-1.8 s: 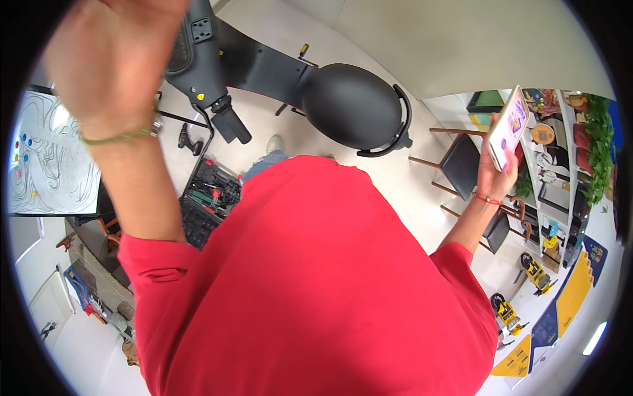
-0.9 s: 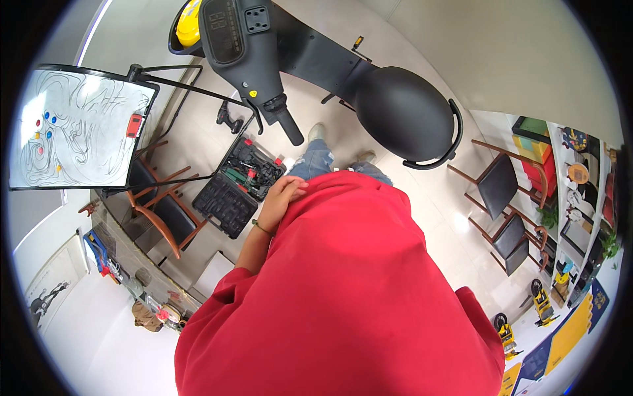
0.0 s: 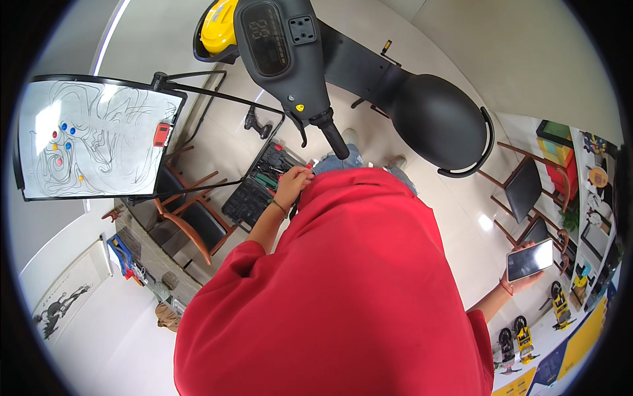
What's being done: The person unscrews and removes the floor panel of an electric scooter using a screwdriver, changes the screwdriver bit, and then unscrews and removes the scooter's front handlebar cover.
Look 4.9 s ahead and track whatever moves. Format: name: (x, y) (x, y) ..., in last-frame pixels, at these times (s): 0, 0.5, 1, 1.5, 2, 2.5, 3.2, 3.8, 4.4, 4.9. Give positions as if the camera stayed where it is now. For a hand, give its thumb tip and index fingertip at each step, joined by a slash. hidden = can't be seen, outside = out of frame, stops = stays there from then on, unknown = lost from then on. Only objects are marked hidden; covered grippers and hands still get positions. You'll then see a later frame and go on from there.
smartphone: (529, 259) (456, 258) hidden hidden hidden hidden hidden hidden hidden hidden
black scooter handlebar with display: (279, 38) (279, 38) (279, 38) (279, 38) (279, 38) (283, 35) (220, 33) hidden hidden hidden
woven wicker stool: hidden hidden (369, 187) (369, 187) hidden hidden (362, 179) (349, 188) (348, 186) (357, 168)
left hand: (307, 172)/(312, 173) (305, 182)/(308, 184) (296, 216)/(299, 216) (312, 242)/(313, 242) (291, 222)/(296, 220) (344, 149)/(337, 135) (228, 149)/(225, 154) (207, 178)/(200, 172) (209, 150)/(202, 149) (209, 158)/(207, 159)
right hand: (541, 273)/(539, 245) (476, 254)/(457, 245) (411, 268)/(403, 267) (422, 228)/(415, 220) (404, 202)/(398, 197) (403, 209)/(400, 204) (366, 181)/(366, 176) (343, 189)/(352, 197) (351, 192)/(359, 198) (351, 159)/(352, 161)

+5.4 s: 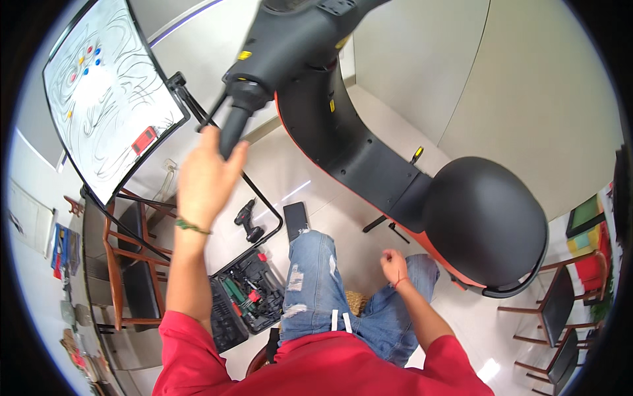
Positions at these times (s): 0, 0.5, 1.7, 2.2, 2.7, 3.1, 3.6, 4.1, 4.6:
black scooter handlebar with display: (302, 22) (299, 15) hidden hidden hidden hidden hidden hidden (268, 79)
red-handled screwdriver: hidden (215, 299) (242, 306) (246, 310) (242, 259) (243, 231) (353, 254) (359, 263) (359, 253)
black socket wrench: hidden hidden hidden hidden hidden hidden (246, 268) (239, 247) (227, 220)
left hand: (248, 147)/(223, 142) (376, 195)/(342, 165) (256, 312)/(250, 314) (251, 312)/(244, 315) (277, 265)/(279, 258) (295, 245)/(300, 244) (250, 270)/(251, 269) (243, 249)/(246, 247) (228, 222)/(233, 216)
right hand: (384, 257)/(385, 253) (388, 280)/(385, 276) unknown

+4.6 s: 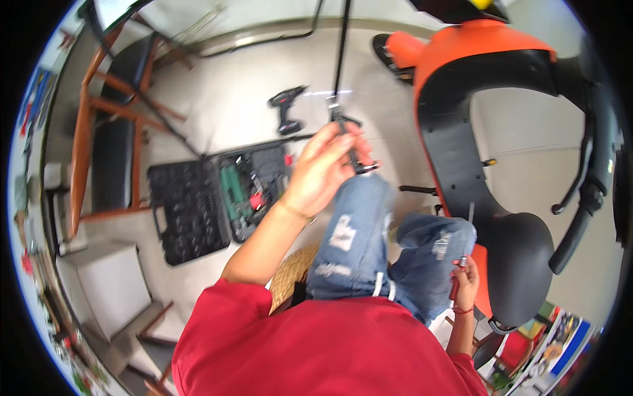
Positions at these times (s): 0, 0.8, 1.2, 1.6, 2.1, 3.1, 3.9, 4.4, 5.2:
red-handled screwdriver: (463, 261) (412, 182) (399, 170) (392, 179) (391, 177) (395, 184) (392, 180) stops
black socket wrench: (344, 134) (252, 207) (239, 191) (228, 203) (216, 216) (257, 190) hidden hidden (250, 202)
green tool pouch: (233, 191) (233, 191) (233, 191) (233, 174) (222, 209) (280, 187) (280, 187) (290, 185) (290, 183)
long black screwdriver: hidden hidden hidden hidden (240, 232) (329, 189) stops
hex key set in red holder: (256, 200) (256, 200) (256, 200) (256, 200) (256, 200) hidden (267, 197) (273, 200) (283, 205)
green circuit board: hidden hidden hidden hidden (251, 198) (249, 195) (270, 186) (285, 180) (261, 188)
left hand: (348, 139)/(359, 134) (260, 206)/(263, 206) (249, 192)/(244, 197) (248, 181)/(233, 183) (225, 213)/(216, 213) (262, 193)/(258, 191) (265, 198)/(259, 195) (289, 184)/(284, 183) (254, 200)/(252, 204)
right hand: (459, 271)/(465, 257) (415, 192)/(412, 179) (400, 174)/(398, 169) (396, 181)/(395, 179) (394, 177)/(393, 176) (398, 187)/(398, 183) (396, 181)/(396, 178) (394, 179)/(395, 177) (393, 178)/(391, 175)

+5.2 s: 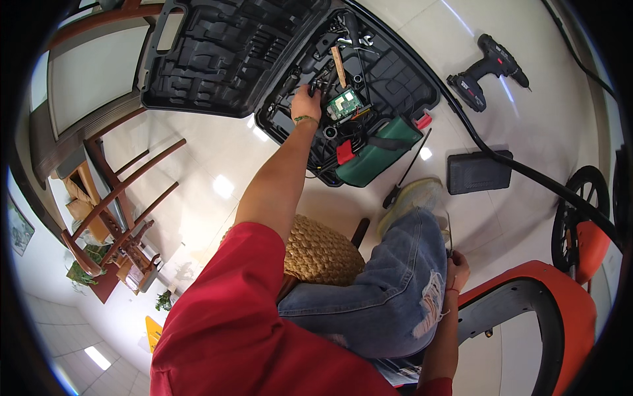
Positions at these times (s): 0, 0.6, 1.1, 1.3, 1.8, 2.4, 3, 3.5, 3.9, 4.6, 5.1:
red-handled screwdriver: (452, 251) (452, 251) (451, 252) (450, 252) (447, 253) (445, 248) (441, 309) (430, 365) (437, 375) (437, 335) (444, 337)
black socket wrench: (313, 88) (310, 86) (312, 89) (308, 92) (313, 89) (342, 136) outside outside outside outside outside
small metal wrench: hidden hidden hidden hidden (320, 87) (368, 128) outside outside outside outside hidden
left hand: (319, 92)/(312, 91) (317, 90)/(309, 89) (317, 94)/(310, 91) (313, 94)/(305, 91) (316, 91)/(304, 89) (354, 123)/(383, 108) outside outside outside outside outside
right hand: (453, 259)/(455, 251) (453, 259)/(455, 252) (451, 259)/(453, 252) (449, 260)/(451, 253) (447, 260)/(449, 253) (442, 251)/(447, 247) (420, 268)/(422, 261) (415, 367)/(432, 361) (426, 378)/(437, 370) (432, 335)/(435, 332) (445, 334)/(443, 338)

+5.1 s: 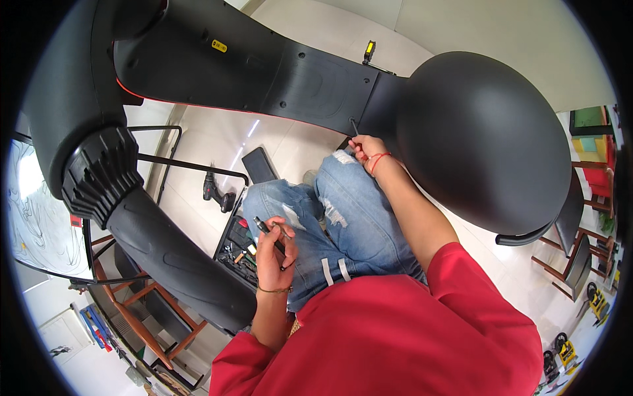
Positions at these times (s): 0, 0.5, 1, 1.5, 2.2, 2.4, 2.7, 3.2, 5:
red-handled screwdriver: (357, 139) (342, 146) (321, 152) (320, 149) (345, 157) (350, 155) (349, 168) (348, 165) (375, 165)
black socket wrench: (269, 234) (282, 238) (267, 236) (267, 215) (338, 149) (347, 158) (330, 154) (316, 133) (149, 272)
left hand: (274, 229)/(281, 221) (286, 234)/(294, 226) (272, 234)/(277, 228) (270, 200)/(279, 212) (349, 156)/(331, 161) (357, 161)/(343, 164) (339, 159)/(331, 162) (329, 131)/(326, 139) (97, 257)/(98, 259)
right hand: (354, 140)/(354, 142) (331, 154)/(335, 159) (310, 156)/(317, 158) (308, 150)/(316, 153) (333, 169)/(337, 169) (341, 178)/(350, 170) (344, 182)/(354, 171) (342, 178)/(348, 170) (382, 187)/(379, 164)

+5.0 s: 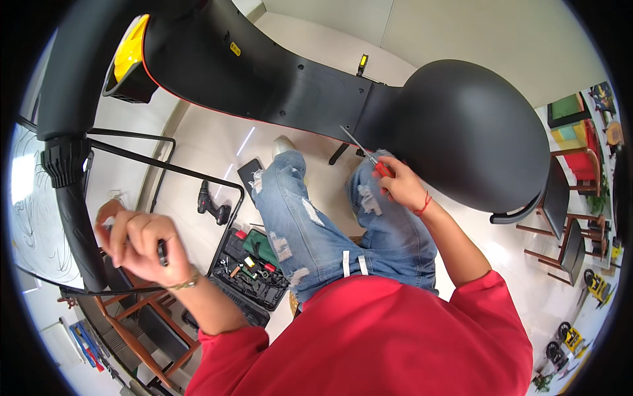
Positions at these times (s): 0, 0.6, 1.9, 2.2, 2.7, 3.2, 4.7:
red-handled screwdriver: (375, 162) (372, 152) (355, 173) (349, 171) (362, 144) (364, 128) (384, 176)
black socket wrench: (162, 251) (280, 176) (320, 151) (327, 146) (334, 150) (327, 139) (320, 164)
left hand: (104, 229)/(106, 231) (280, 154)/(288, 157) (327, 141)/(331, 149) (337, 138)/(340, 146) (338, 132)/(344, 144) (328, 122)/(336, 137) (311, 131)/(316, 149)
right hand: (383, 181)/(378, 161) (375, 160)/(375, 158) (349, 183)/(350, 184) (345, 181)/(346, 181) (360, 150)/(359, 154) (363, 137)/(361, 140) (377, 189)/(378, 189)

